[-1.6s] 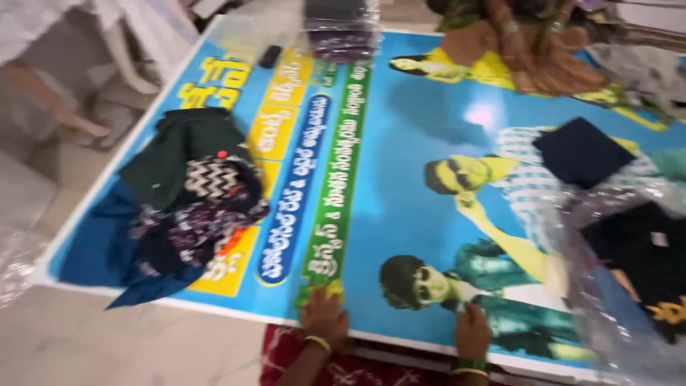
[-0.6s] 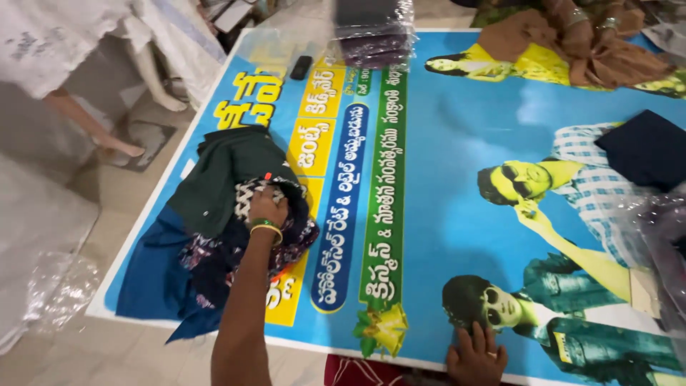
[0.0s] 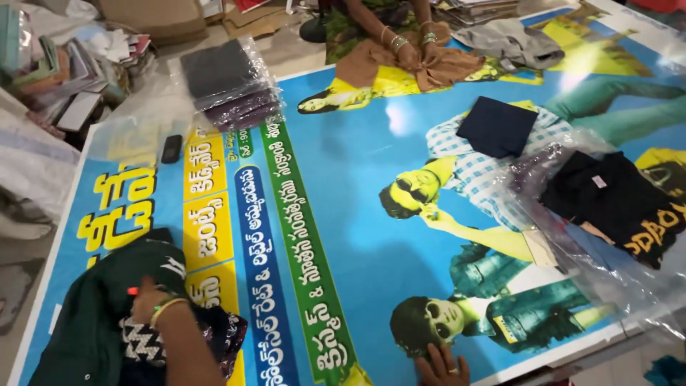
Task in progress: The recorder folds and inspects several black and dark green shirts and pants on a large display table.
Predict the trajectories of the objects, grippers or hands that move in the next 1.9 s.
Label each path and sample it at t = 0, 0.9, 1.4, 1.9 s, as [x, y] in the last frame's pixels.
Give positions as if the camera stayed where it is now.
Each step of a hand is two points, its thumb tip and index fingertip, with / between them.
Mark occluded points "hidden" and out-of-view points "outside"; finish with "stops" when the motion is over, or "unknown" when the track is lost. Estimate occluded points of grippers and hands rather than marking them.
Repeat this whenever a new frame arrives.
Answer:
dark green button-up shirt: [107, 300] outside outside outside
left hand: [155, 285]/[149, 286] [213, 370]/[183, 363] outside outside

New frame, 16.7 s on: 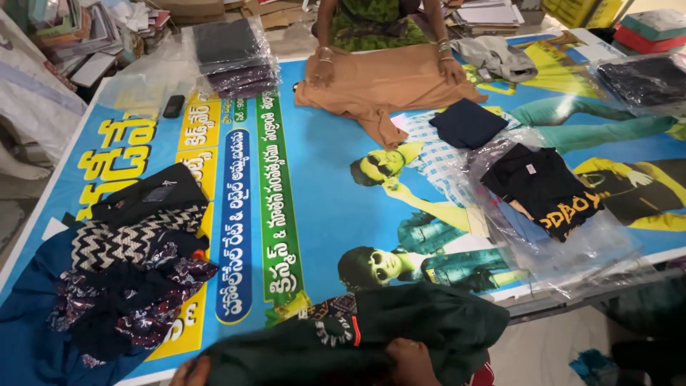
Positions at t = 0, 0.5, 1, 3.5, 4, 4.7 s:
dark green button-up shirt: [359, 338] [369, 344] hidden [492, 268] [360, 270] [361, 252]
right hand: [392, 366]/[385, 346] [324, 384]/[308, 369] [474, 318]/[474, 305] [423, 230]/[417, 235] [353, 283]/[358, 251] [497, 211]/[498, 200]

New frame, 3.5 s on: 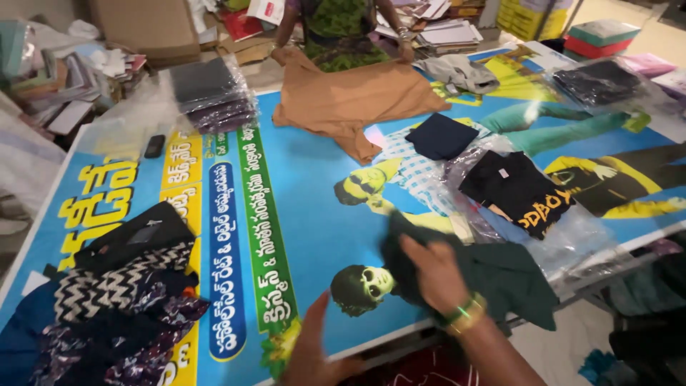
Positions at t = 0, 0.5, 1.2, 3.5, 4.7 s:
dark green button-up shirt: [477, 277] [352, 290] [350, 273] [243, 330] [291, 325]
right hand: [407, 245]/[402, 251] [344, 305]/[346, 272] [477, 218]/[477, 208] [311, 314]/[311, 304] [324, 297]/[351, 243]

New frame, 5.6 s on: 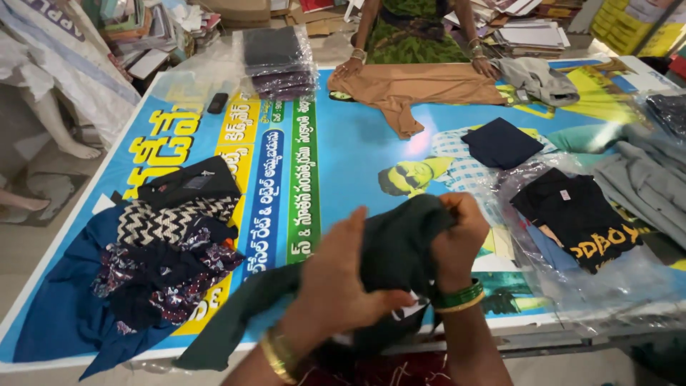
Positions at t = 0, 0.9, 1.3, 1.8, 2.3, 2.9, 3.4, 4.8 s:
dark green button-up shirt: [381, 268] [358, 228] [375, 241] [379, 283] [394, 291] [386, 295] [403, 296] [409, 292]
left hand: [412, 299]/[361, 208] [257, 208]/[242, 184] [147, 170]/[158, 159] [237, 193]/[217, 173] [349, 265]/[352, 250] [309, 274]/[309, 264] [315, 203]/[318, 206] [310, 308]/[309, 293]
right hand: [431, 207]/[438, 205] [533, 190]/[540, 181] [614, 175]/[619, 177] [527, 223]/[529, 210] [500, 242]/[506, 220] [467, 276]/[467, 269] [466, 279]/[470, 272] [367, 298]/[368, 292]

